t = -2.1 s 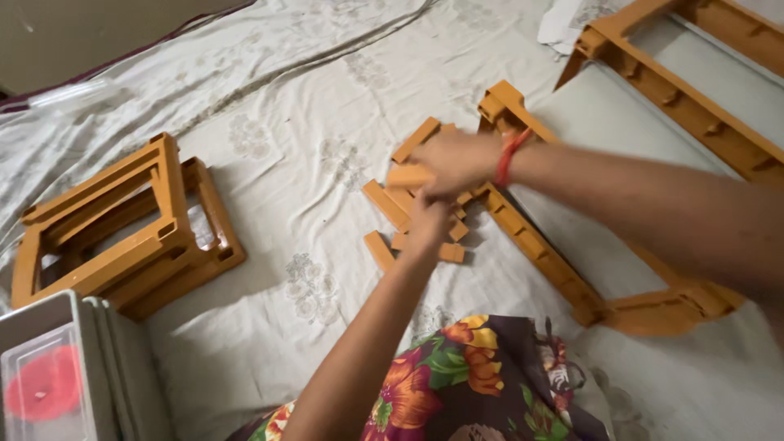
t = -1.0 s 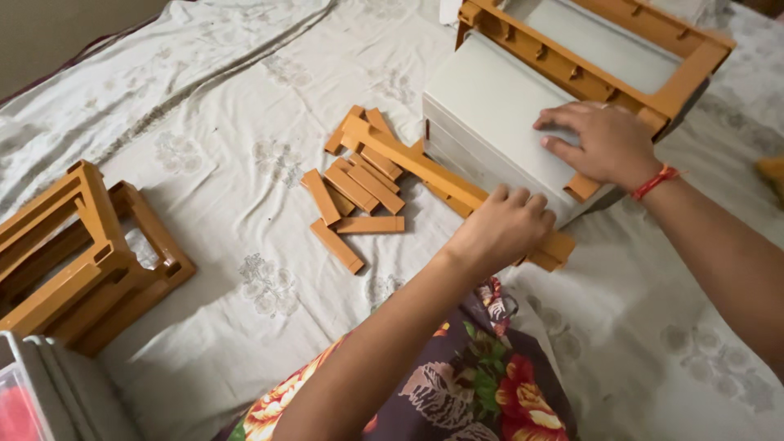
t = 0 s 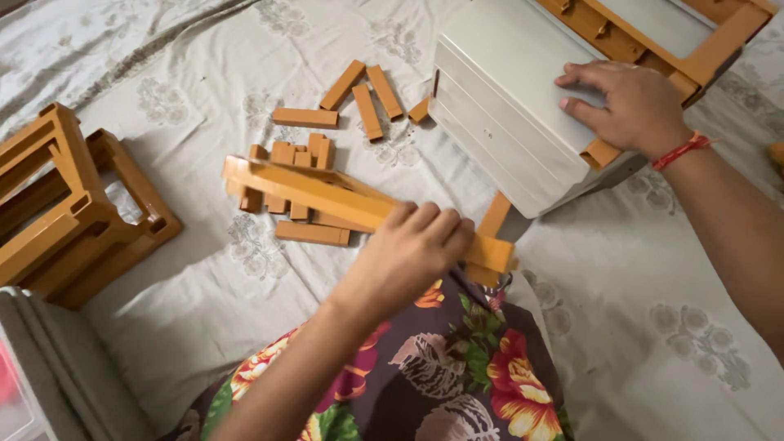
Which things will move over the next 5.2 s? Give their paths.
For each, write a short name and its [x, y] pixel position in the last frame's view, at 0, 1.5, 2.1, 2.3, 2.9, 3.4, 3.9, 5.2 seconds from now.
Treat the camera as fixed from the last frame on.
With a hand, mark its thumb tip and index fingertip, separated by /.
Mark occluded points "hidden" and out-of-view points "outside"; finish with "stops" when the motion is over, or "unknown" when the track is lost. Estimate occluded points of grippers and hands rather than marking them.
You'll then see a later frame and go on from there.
orange open plastic frame: [361, 211] [184, 256] outside outside [29, 207] [14, 217] outside outside
grey drawer with red box and yellow cord: [527, 110] [490, 108] [490, 108] [490, 108] [490, 108] [490, 108] [490, 108] [360, 187]
short orange plastic post: [494, 217] [328, 348] [343, 197] [313, 194] hidden hidden hidden hidden
left hand: [441, 247]/[462, 227] [267, 332]/[245, 320] outside outside outside outside [220, 244]/[194, 206] [219, 247]/[207, 244]
right hand: [563, 102]/[563, 83] [333, 364]/[313, 323] [348, 216]/[340, 188] [306, 208]/[294, 176] [183, 200]/[176, 181] [254, 183]/[238, 165] [310, 252]/[280, 250] [366, 264]/[368, 245]

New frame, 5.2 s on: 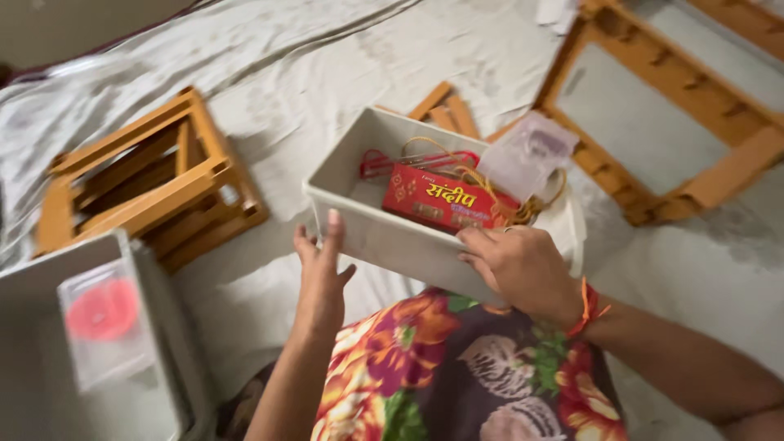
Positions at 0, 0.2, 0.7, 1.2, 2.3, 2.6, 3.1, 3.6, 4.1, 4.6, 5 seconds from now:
grey drawer with red box and yellow cord: [441, 202] [408, 203] [352, 259] [366, 272] [214, 233] [113, 299] [51, 365] [56, 339] stops
grey drawer with clear box and plastic bag: [668, 116] [668, 116] [668, 116] [668, 116] [668, 116] [668, 116] [668, 116] [668, 116] [649, 102] [683, 84] [677, 94]
orange solid top panel: hidden hidden hidden hidden hidden hidden hidden hidden [744, 26] [779, 48] [749, 60]
orange open plastic frame: [649, 123] [649, 123] [649, 123] [649, 123] [649, 123] [649, 123] [649, 123] [649, 123] [610, 130] [602, 130] [581, 150]
small translucent lilac case: [527, 157] [527, 157] [527, 157] [437, 105] outside outside outside outside hidden hidden hidden
short orange plastic post: [741, 169] hidden hidden hidden hidden hidden hidden hidden [689, 191] [654, 233] [622, 264]
short orange plastic post: hidden hidden hidden hidden hidden hidden hidden hidden outside outside [773, 176]
left hand: [335, 224]/[309, 225] [284, 263]/[301, 269] [262, 337]/[249, 311] [268, 332]/[249, 314] outside outside [31, 360]/outside [277, 337]/[270, 270] [524, 288]/[555, 255] [527, 267]/[540, 227] [630, 306]/[596, 242]
right hand: [462, 262]/[466, 245] [436, 282]/[424, 275] [398, 284]/[387, 262] [459, 102]/[450, 88] [233, 238]/[229, 199] [187, 348]/[183, 307] outside/[113, 411] [380, 280]/[372, 210] [668, 130]/[717, 77] [684, 140]/[679, 124] [624, 173]/[641, 143]

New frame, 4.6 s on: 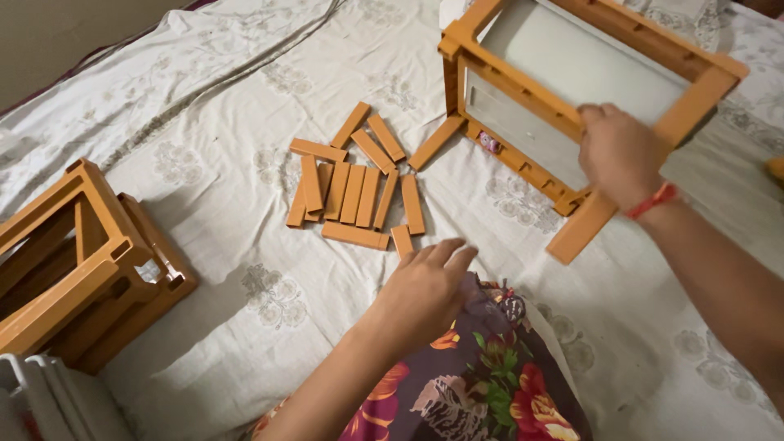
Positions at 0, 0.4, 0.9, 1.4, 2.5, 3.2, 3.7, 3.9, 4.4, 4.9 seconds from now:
grey drawer with clear box and plastic bag: [576, 80] [569, 93] [582, 95] [576, 70] [577, 102] [508, 126] [485, 203] [483, 219] hidden hidden
orange solid top panel: [649, 37] [624, 54] [655, 25] [626, 20] hidden [567, 90] [523, 126] [514, 150] [502, 173] [476, 176]
orange open plastic frame: [527, 123] [512, 145] [549, 122] [548, 144] [575, 121] [489, 196] [467, 236] [465, 245] [481, 266] [473, 267]
short orange plastic post: [582, 227] [558, 267] [442, 224] [451, 144] [366, 189] [356, 167] [356, 167] [356, 167] hidden hidden
short orange plastic post: [436, 142] [433, 143] [442, 143] [450, 129] [377, 180] [363, 147] hidden hidden hidden hidden
short orange plastic post: [692, 108] [669, 159] [711, 79] hidden hidden hidden [562, 262] [563, 271] hidden hidden
left hand: [464, 292]/[469, 249] [573, 305]/[531, 246] [435, 244]/[428, 233] [441, 163]/[433, 141] [377, 175]/[372, 190] [489, 168]/[455, 171] [462, 221]/[449, 224] [465, 230]/[451, 235] [374, 193]/[350, 192] [387, 250]/[328, 213]
right hand: [589, 132]/[582, 118] [540, 175]/[549, 143] [595, 137]/[616, 94] [563, 148]/[594, 132] [590, 123]/[598, 112] [521, 174]/[537, 116] [524, 181]/[541, 146] [639, 146]/[667, 125] [593, 167]/[585, 150] [465, 232]/[467, 175]

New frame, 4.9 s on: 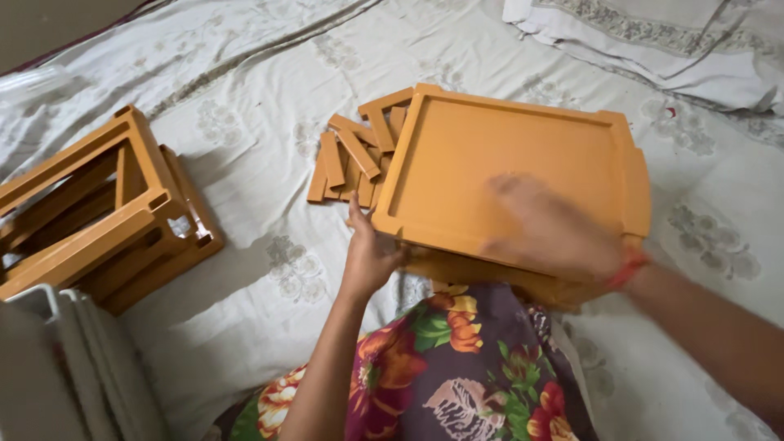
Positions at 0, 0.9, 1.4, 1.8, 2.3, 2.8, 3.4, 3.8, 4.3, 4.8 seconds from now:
orange solid top panel: [514, 184] [521, 193] [525, 201] [518, 203] [516, 189] [521, 189] [538, 190] [539, 188] [541, 194] [565, 180]
orange open plastic frame: [496, 276] [489, 280] [390, 256] [394, 259] [385, 255] hidden hidden hidden [538, 298] [516, 294]
left hand: [411, 244]/[357, 199] [364, 214]/[361, 187] [392, 117]/[415, 118] [405, 156]/[389, 137] [381, 145]/[392, 150] [420, 203]/[406, 184] [423, 218]/[401, 195] [503, 249]/[473, 214] [573, 338]/[583, 291] [575, 330]/[551, 277]
right hand: [496, 240]/[506, 182] [452, 136]/[450, 113] [409, 103]/[431, 115] [386, 117]/[425, 125] [413, 110]/[422, 87] [647, 224]/[635, 229] [659, 225]/[651, 223] [666, 228]/[655, 223] [658, 247]/[649, 245] [701, 233]/[697, 213]

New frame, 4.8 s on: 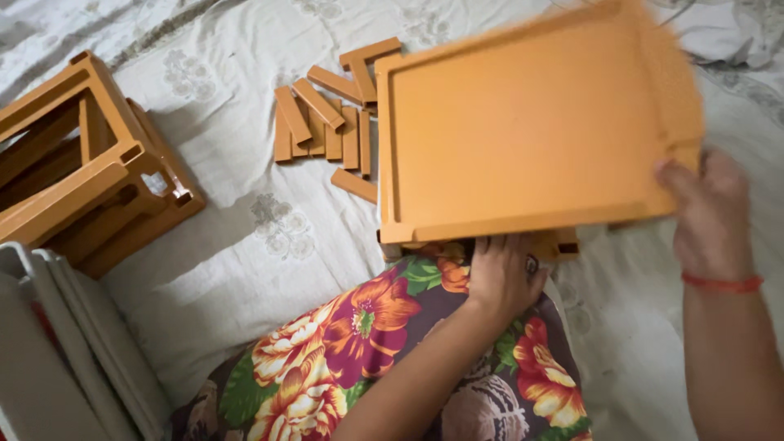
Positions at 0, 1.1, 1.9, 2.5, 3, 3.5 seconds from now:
orange solid top panel: [533, 129] [182, 273] [167, 230] [119, 296] [114, 259] [170, 136]
orange open plastic frame: [490, 249] [460, 251] stops
short orange plastic post: hidden [391, 285] [386, 231] [316, 149] hidden hidden
left hand: [545, 275]/[522, 226] [206, 320]/[156, 296] [241, 275]/[218, 272] [118, 400]/[94, 389] outside [54, 389]/outside
right hand: [657, 170]/[655, 152] [341, 373]/[290, 336] [288, 324]/[290, 296] [286, 145]/[293, 122] [283, 157]/[260, 107] [334, 4]/outside

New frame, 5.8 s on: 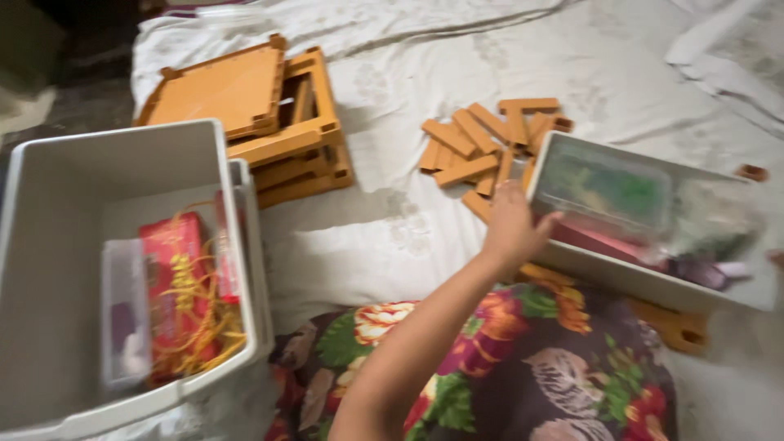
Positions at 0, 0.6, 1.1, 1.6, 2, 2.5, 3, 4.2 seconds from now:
grey drawer with clear box and plastic bag: [649, 220] [669, 218] [480, 200] [113, 211] [99, 218] [40, 276] [72, 265] [150, 263]
left hand: [561, 214]/[521, 179] [527, 206]/[527, 193] [339, 200]/[339, 154] outside outside outside outside/[8, 202] [467, 293]/[458, 238]
right hand: [731, 256]/[742, 248] [776, 271]/[778, 283] unknown

